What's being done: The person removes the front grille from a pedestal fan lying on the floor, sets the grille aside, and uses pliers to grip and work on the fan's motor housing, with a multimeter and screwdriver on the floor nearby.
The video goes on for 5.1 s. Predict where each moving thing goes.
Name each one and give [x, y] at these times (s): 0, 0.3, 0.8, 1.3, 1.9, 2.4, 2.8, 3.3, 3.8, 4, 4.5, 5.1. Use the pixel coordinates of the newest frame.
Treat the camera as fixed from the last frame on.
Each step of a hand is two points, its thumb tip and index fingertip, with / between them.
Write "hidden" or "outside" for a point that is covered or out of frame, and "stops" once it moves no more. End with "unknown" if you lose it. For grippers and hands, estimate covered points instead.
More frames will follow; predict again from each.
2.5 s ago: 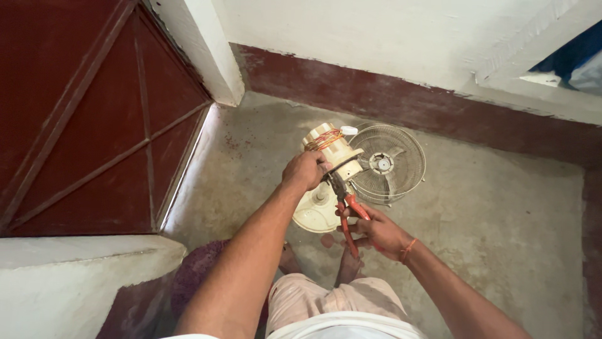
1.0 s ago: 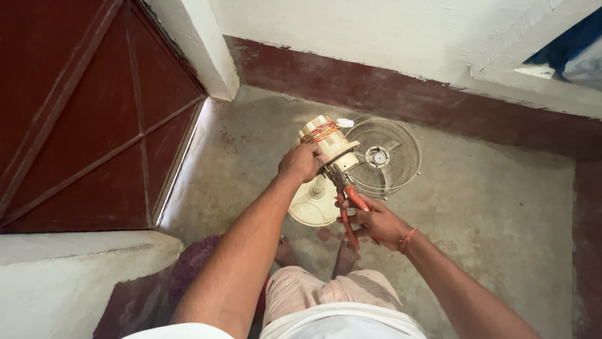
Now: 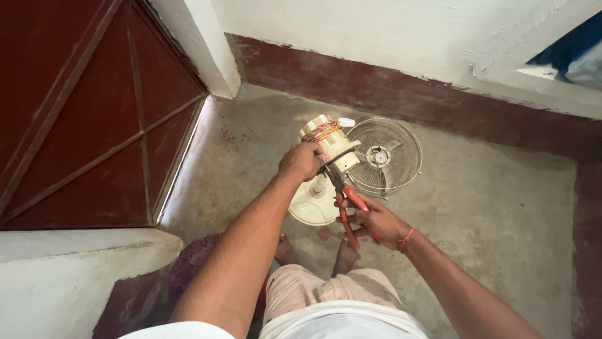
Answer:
red-handled pliers: [344, 194] [346, 195] [346, 194] [345, 196] [347, 192] [345, 194] [345, 195] [344, 195] [346, 194] [347, 194] [352, 191] [313, 161]
left hand: [326, 157]/[320, 158] [327, 158]/[321, 157] [326, 158]/[321, 157] [326, 158]/[321, 158] [326, 158]/[320, 158] [327, 158]/[321, 158] [327, 157]/[321, 158] [326, 157]/[321, 157] [326, 157]/[321, 156] [326, 157]/[321, 157] [325, 158]/[319, 159] [322, 128]/[324, 136]
right hand: [355, 218]/[339, 197] [356, 218]/[340, 198] [357, 219]/[339, 198] [356, 220]/[340, 199] [356, 214]/[340, 194] [356, 218]/[339, 197] [357, 220]/[338, 198] [356, 219]/[339, 198] [356, 218]/[340, 197] [355, 216]/[340, 195] [360, 212]/[345, 190] [315, 163]/[308, 161]

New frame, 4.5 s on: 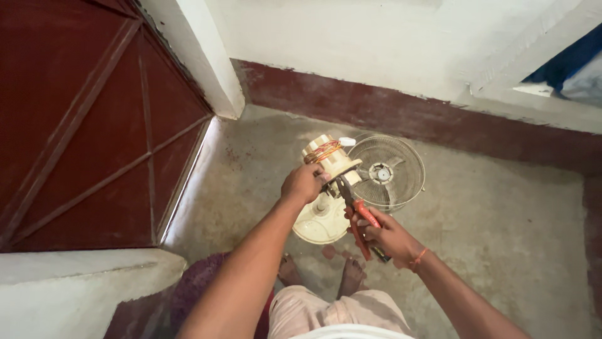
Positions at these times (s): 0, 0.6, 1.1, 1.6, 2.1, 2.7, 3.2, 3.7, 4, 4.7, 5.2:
red-handled pliers: [355, 209] [316, 179] [318, 167] [320, 171] [323, 170] [324, 169] [325, 170] [326, 168] [325, 168] [321, 167] [320, 165]
left hand: [328, 176]/[322, 178] [324, 147]/[326, 155] [335, 176]/[323, 174] [335, 178]/[324, 180] [336, 178]/[323, 177] [336, 178]/[325, 174] [337, 178]/[326, 173] [338, 179]/[330, 174] [338, 178]/[329, 170] [329, 174]/[321, 174] [331, 177]/[320, 177]
right hand: [363, 230]/[348, 208] [318, 181]/[310, 179] [343, 182]/[332, 193] [334, 179]/[332, 193] [334, 188]/[336, 184] [339, 185]/[326, 190] [340, 183]/[327, 189] [338, 194]/[334, 192] [338, 186]/[331, 190] [336, 178]/[332, 183] [334, 184]/[332, 182]

